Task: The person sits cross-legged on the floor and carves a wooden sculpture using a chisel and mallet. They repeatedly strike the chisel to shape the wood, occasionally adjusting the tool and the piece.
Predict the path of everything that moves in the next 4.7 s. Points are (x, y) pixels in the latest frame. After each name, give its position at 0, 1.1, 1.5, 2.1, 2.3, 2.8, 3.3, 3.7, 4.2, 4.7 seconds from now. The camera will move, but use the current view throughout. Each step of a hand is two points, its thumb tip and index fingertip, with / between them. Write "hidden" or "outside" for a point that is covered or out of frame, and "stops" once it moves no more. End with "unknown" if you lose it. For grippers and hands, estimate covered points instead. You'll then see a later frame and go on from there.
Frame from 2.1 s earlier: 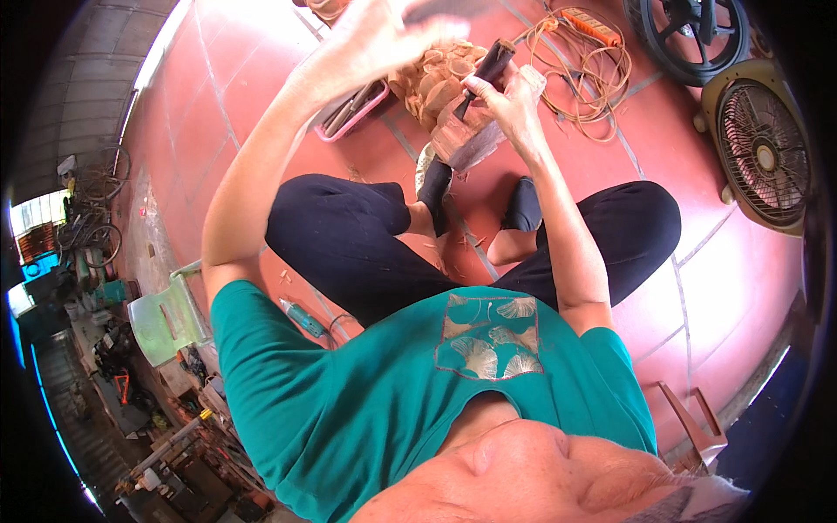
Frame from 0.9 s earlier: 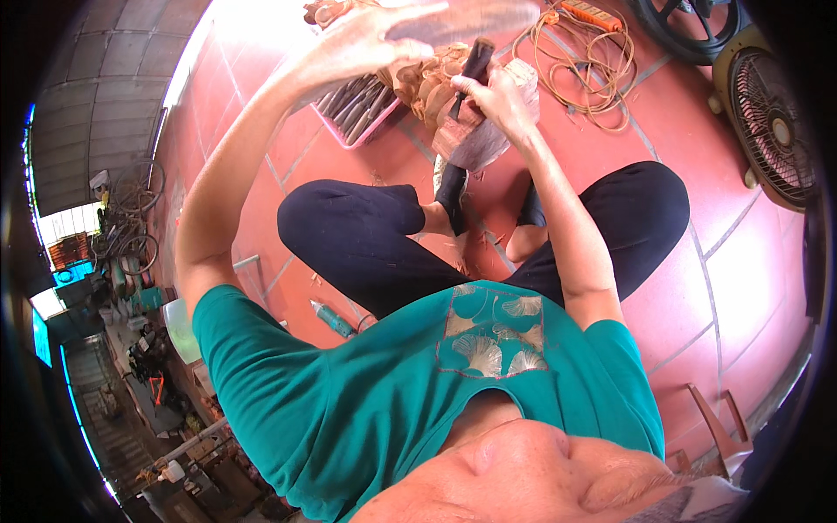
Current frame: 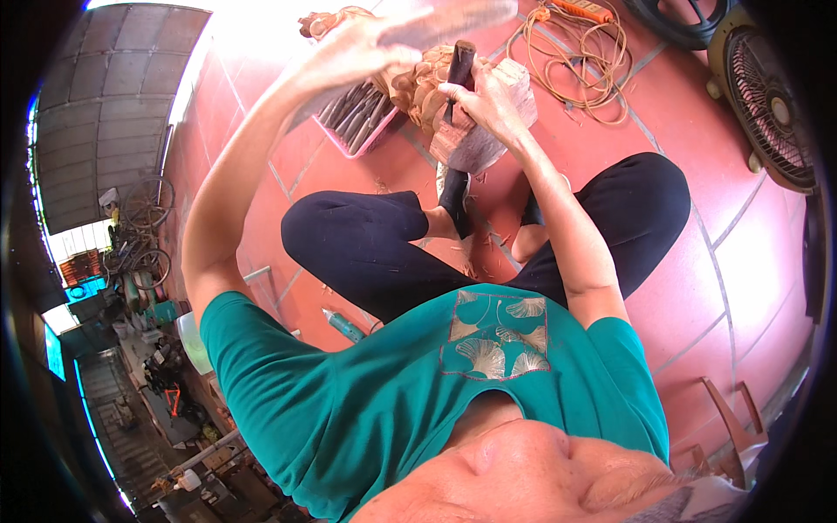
long wooden mallet stick: (390, 42) (377, 76) (364, 85) (363, 89) (363, 90) (366, 90) (414, 87) (348, 73) (340, 77) (373, 87)
dark-handled chisel: (458, 76) (474, 82) (503, 72) (487, 84) (488, 84) (485, 85) (477, 99) (473, 89) (474, 87) (485, 80)
left hand: (419, 52)/(425, 12) (409, 53)/(402, 14) (400, 55)/(391, 7) (400, 62)/(392, 10) (405, 61)/(396, 9) (411, 59)/(401, 2) (428, 96)/(437, 36) (404, 25)/outside (393, 19)/outside (414, 64)/(416, 8)
right hand: (443, 84)/(462, 73) (455, 93)/(470, 76) (481, 78)/(492, 67) (469, 90)/(478, 80) (470, 89)/(480, 78) (467, 91)/(477, 76) (462, 91)/(478, 78) (458, 96)/(477, 84) (454, 96)/(473, 81) (466, 85)/(474, 78)

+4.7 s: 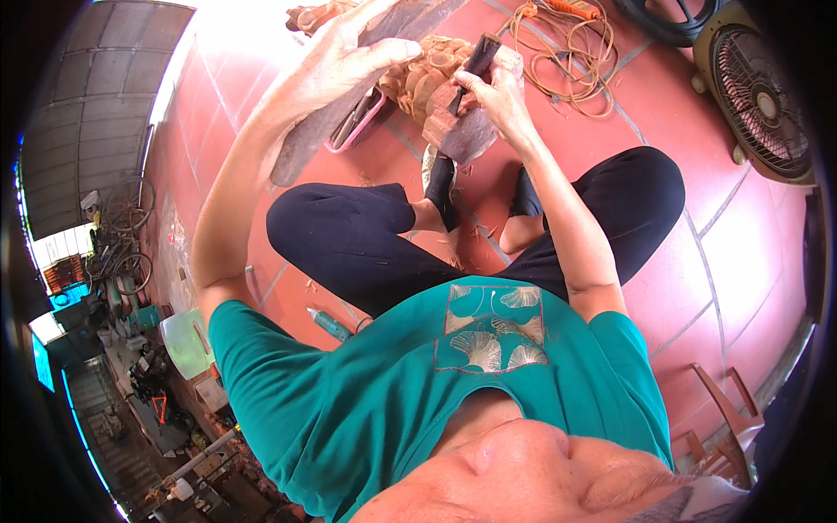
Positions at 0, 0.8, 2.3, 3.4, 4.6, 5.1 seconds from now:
long wooden mallet stick: (366, 72) (370, 85) (361, 97) (353, 96) (402, 75) (409, 84)
dark-handled chisel: (473, 71) (497, 93) (491, 86) (489, 85) (477, 87) (490, 85)
left hand: (409, 49)/outside (411, 61)/(402, 12) (405, 70)/(396, 14) (393, 62)/(378, 1) (439, 75)/(455, 18) (440, 84)/(451, 25)
right hand: (455, 75)/(462, 69) (482, 95)/(486, 82) (474, 94)/(478, 81) (469, 93)/(475, 79) (461, 96)/(475, 77) (474, 84)/(479, 75)

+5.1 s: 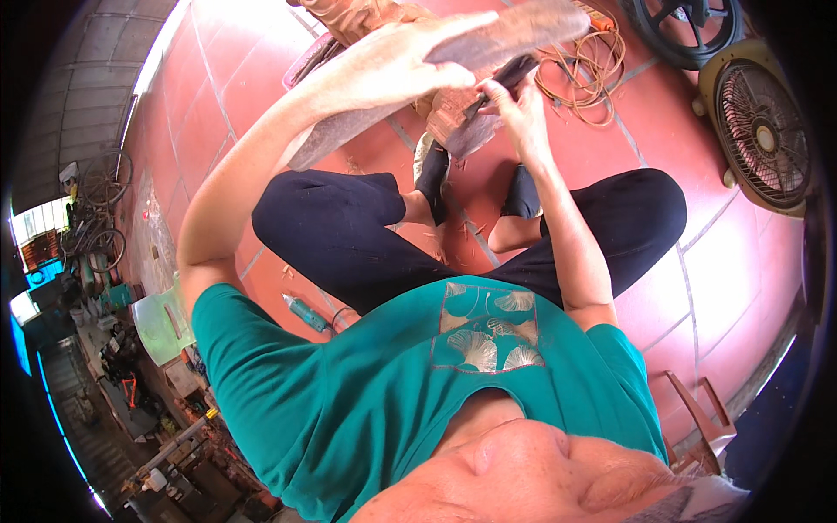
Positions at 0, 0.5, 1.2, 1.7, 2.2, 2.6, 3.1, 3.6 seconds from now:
long wooden mallet stick: (429, 72) (348, 80) (336, 158) (340, 161) (346, 164) (308, 183) (355, 186) (378, 185)
dark-handled chisel: (501, 82) (515, 74) (481, 84) (462, 94) (456, 90) (435, 136) (429, 132) (423, 137)
left hand: (463, 76)/(482, 17) (395, 47)/outside (350, 167)/(351, 143) (357, 176)/(354, 152) (364, 177)/(358, 155) (346, 199)/(322, 165) (386, 219)/(356, 185) (403, 208)/(389, 183)
right hand: (486, 80)/(490, 71) (499, 73)/(503, 63) (461, 102)/(466, 80) (450, 118)/(449, 81) (454, 114)/(445, 93) (454, 142)/(429, 124) (446, 144)/(424, 119) (433, 152)/(413, 133)

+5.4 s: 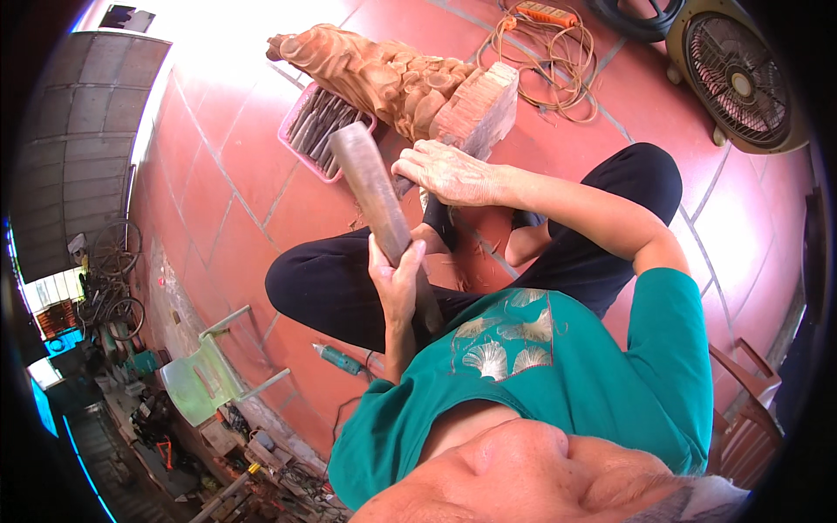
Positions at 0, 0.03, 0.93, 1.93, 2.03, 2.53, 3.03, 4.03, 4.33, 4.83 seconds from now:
long wooden mallet stick: (388, 225) (382, 227) (360, 225) (335, 252) (348, 239) (366, 220) (329, 229) (375, 215) (374, 225) (333, 252)
dark-handled chisel: (413, 173) (413, 171) (411, 167) (402, 160) (400, 159) (398, 156) (411, 168) (403, 159) (414, 170) (409, 167)
left hand: (417, 241)/(400, 228) (408, 243)/(389, 227) (383, 227)/(369, 212) (362, 244)/(334, 220) (381, 237)/(356, 216) (391, 227)/(369, 212) (352, 231)/(336, 211) (391, 233)/(371, 217) (396, 231)/(383, 214) (368, 246)/(347, 224)
right hand: (422, 185)/(400, 173) (424, 185)/(399, 173) (419, 183)/(396, 171) (414, 172)/(387, 159) (413, 169)/(388, 156) (410, 165)/(384, 153) (414, 183)/(394, 175) (413, 171)/(391, 160) (418, 187)/(398, 177) (422, 178)/(393, 168)

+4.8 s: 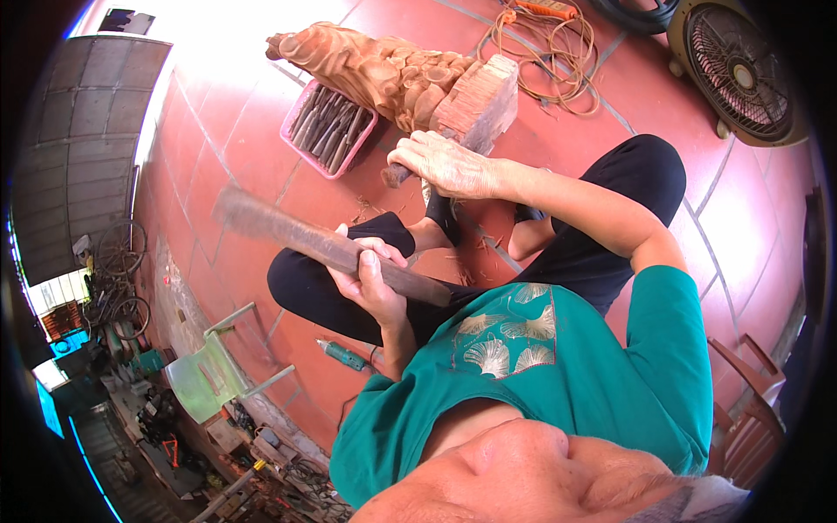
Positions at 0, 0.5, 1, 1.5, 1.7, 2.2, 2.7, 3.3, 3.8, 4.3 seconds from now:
long wooden mallet stick: (335, 250) (345, 250) (379, 220) (368, 224) (356, 228) (343, 245) (335, 256) (401, 217) (376, 227) (388, 222)
dark-handled chisel: (411, 165) (413, 162) (426, 171) (419, 174) (417, 171) (416, 163) (415, 165) (422, 160) (435, 159) (468, 112)
left hand: (369, 244)/(348, 221) (377, 239)/(355, 222) (402, 225)/(388, 209) (400, 232)/(379, 210) (391, 237)/(368, 212) (384, 242)/(356, 216) (376, 247)/(350, 225) (422, 230)/(407, 212) (389, 225)/(384, 211) (406, 223)/(399, 221)
right hand: (424, 175)/(394, 166) (425, 172)/(394, 162) (426, 190)/(405, 183) (426, 186)/(399, 177) (428, 183)/(397, 172) (431, 174)/(398, 164) (431, 175)/(400, 167) (430, 184)/(404, 173) (438, 166)/(427, 150) (462, 122)/(464, 109)

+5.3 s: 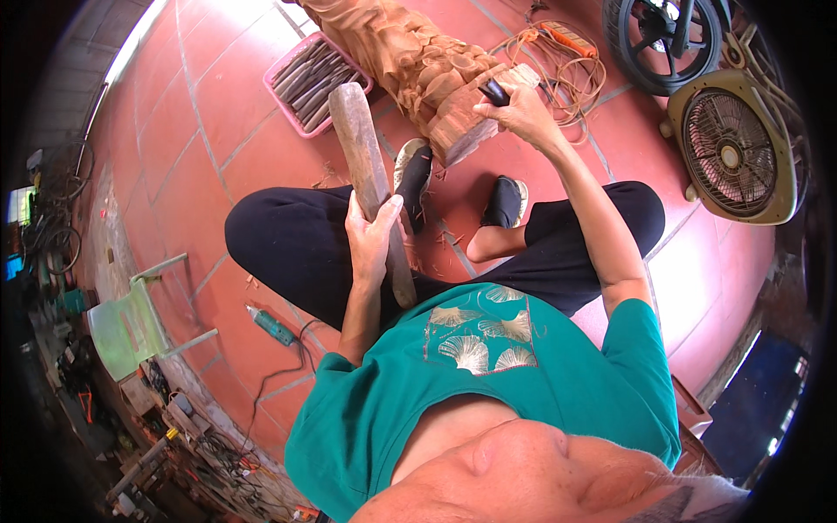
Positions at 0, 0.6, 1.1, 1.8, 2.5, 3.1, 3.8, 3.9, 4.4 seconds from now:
long wooden mallet stick: (373, 190) (374, 190) (353, 162) (413, 46) (461, 39) (451, 31) (451, 44) (458, 14) (430, 21)
dark-handled chisel: (502, 101) (507, 103) (513, 73) (507, 86) (505, 89) (501, 89) (491, 89) (494, 83) (489, 82)
left hand: (393, 197)/(383, 191) (397, 197)/(386, 194) (377, 178)/(367, 165) (443, 58)/(423, 9) (484, 63)/outside (482, 63)/outside (468, 61)/(504, 15) (486, 31)/outside (509, 34)/outside
right hand: (476, 109)/(487, 107) (481, 101)/(479, 95) (516, 52)/(513, 47) (500, 78)/(500, 70) (492, 89)/(495, 77) (485, 88)/(489, 80) (481, 86)/(483, 74) (479, 84)/(482, 73) (475, 80)/(479, 76)

